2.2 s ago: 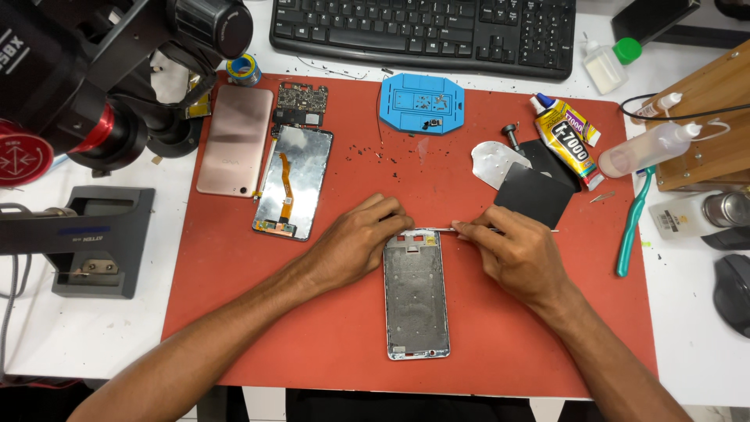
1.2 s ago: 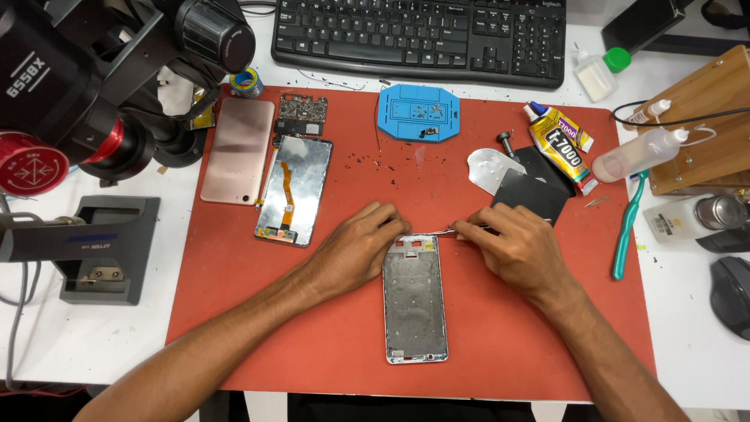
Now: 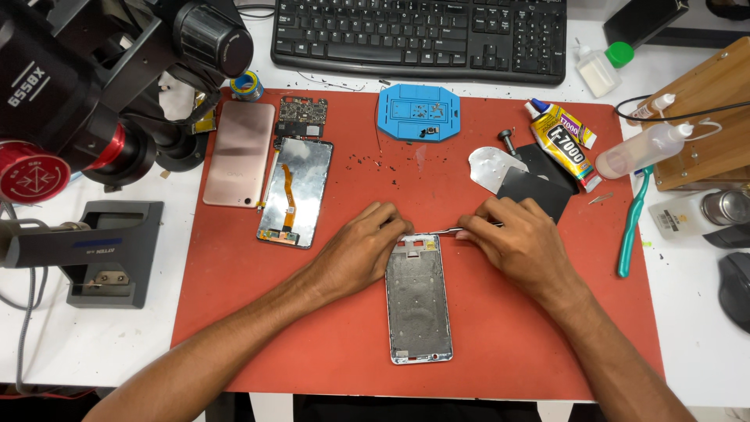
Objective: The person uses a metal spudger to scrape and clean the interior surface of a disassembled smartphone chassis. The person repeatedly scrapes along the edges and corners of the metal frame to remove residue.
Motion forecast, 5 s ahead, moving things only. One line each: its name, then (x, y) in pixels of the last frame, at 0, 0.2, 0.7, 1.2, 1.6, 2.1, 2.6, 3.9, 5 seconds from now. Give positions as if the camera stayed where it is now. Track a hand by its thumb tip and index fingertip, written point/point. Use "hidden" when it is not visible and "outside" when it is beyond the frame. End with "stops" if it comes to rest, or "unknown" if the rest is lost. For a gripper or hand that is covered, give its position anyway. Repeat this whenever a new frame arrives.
metal tweezers (scraping tool): (484, 227) (485, 231) (494, 240) (493, 237) (488, 240) (490, 270) (491, 251) (492, 243) (496, 245)
left hand: (400, 236)/(408, 238) (400, 237)/(407, 239) (400, 235)/(406, 239) (399, 234)/(405, 238) (421, 251)/(424, 231) (426, 284)/(418, 284) (410, 236)/(406, 239) (386, 212)/(382, 218) (416, 274)/(409, 242)
right hand: (459, 228)/(463, 223) (458, 229)/(461, 225) (455, 236)/(460, 231) (452, 249)/(461, 231) (455, 241)/(445, 234) (440, 279)/(461, 281) (446, 251)/(466, 254) (456, 232)/(453, 230) (460, 242)/(462, 245)

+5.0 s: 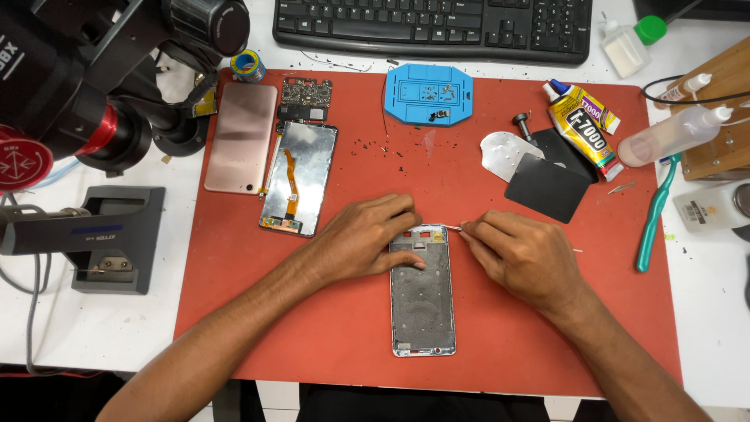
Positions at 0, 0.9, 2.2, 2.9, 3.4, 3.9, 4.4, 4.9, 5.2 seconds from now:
left hand: (422, 264)/(415, 231) (418, 264)/(416, 233) (392, 239)/(404, 191) (389, 217)/(398, 169) (393, 200)/(382, 151) (423, 258)/(410, 230) (407, 228)/(412, 232) (412, 227)/(404, 228) (413, 227)/(406, 230)

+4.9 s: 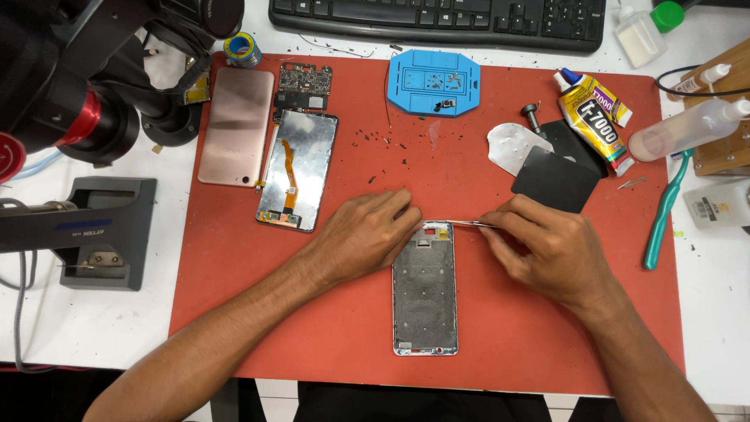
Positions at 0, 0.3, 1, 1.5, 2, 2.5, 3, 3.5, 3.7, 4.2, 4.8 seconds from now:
right hand: (484, 225)/(483, 223) (482, 225)/(477, 224) (480, 228)/(481, 235) (484, 225)/(477, 234) (468, 225)/(469, 226) (468, 226)/(468, 226) (470, 224)/(472, 229) (466, 225)/(467, 228) (475, 226)/(478, 229) (472, 227)/(475, 232) (466, 223)/(464, 225)

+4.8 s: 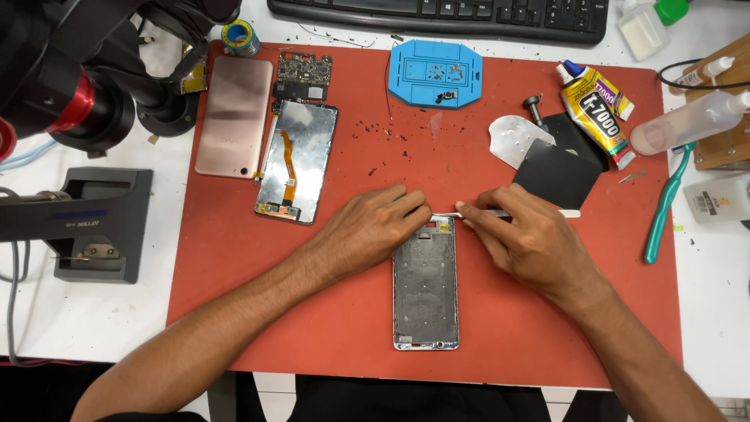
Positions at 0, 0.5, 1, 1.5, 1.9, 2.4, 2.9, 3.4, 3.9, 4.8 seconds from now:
right hand: (468, 213)/(466, 216) (474, 216)/(468, 218) (475, 214)/(473, 200) (481, 213)/(487, 208) (479, 209)/(489, 207) (494, 203)/(506, 220) (483, 206)/(488, 206) (479, 211)/(482, 209) (482, 208)/(482, 202) (472, 214)/(473, 212)

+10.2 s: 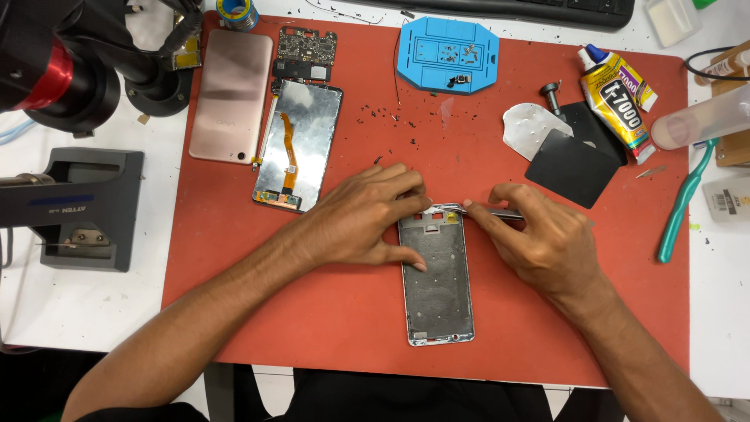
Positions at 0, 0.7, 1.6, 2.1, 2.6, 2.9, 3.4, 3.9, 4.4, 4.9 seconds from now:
metal tweezers (scraping tool): (510, 213) (509, 214) (515, 225) (523, 246) (525, 224) (515, 211) (501, 220) (496, 221) (493, 223) (496, 218)
left hand: (424, 270)/(426, 212) (420, 266)/(430, 213) (442, 228)/(447, 209) (443, 249)/(434, 248) (423, 195)/(422, 192) (398, 154)/(386, 166) (419, 232)/(385, 208) (420, 262)/(404, 212) stops
right hand: (485, 210)/(474, 208) (482, 200)/(490, 212) (474, 215)/(469, 203) (456, 239)/(507, 255) (465, 226)/(515, 229) (481, 206)/(487, 193) (460, 211)/(458, 208) (460, 210)/(456, 214) (464, 214)/(456, 217) (465, 220)/(450, 216)

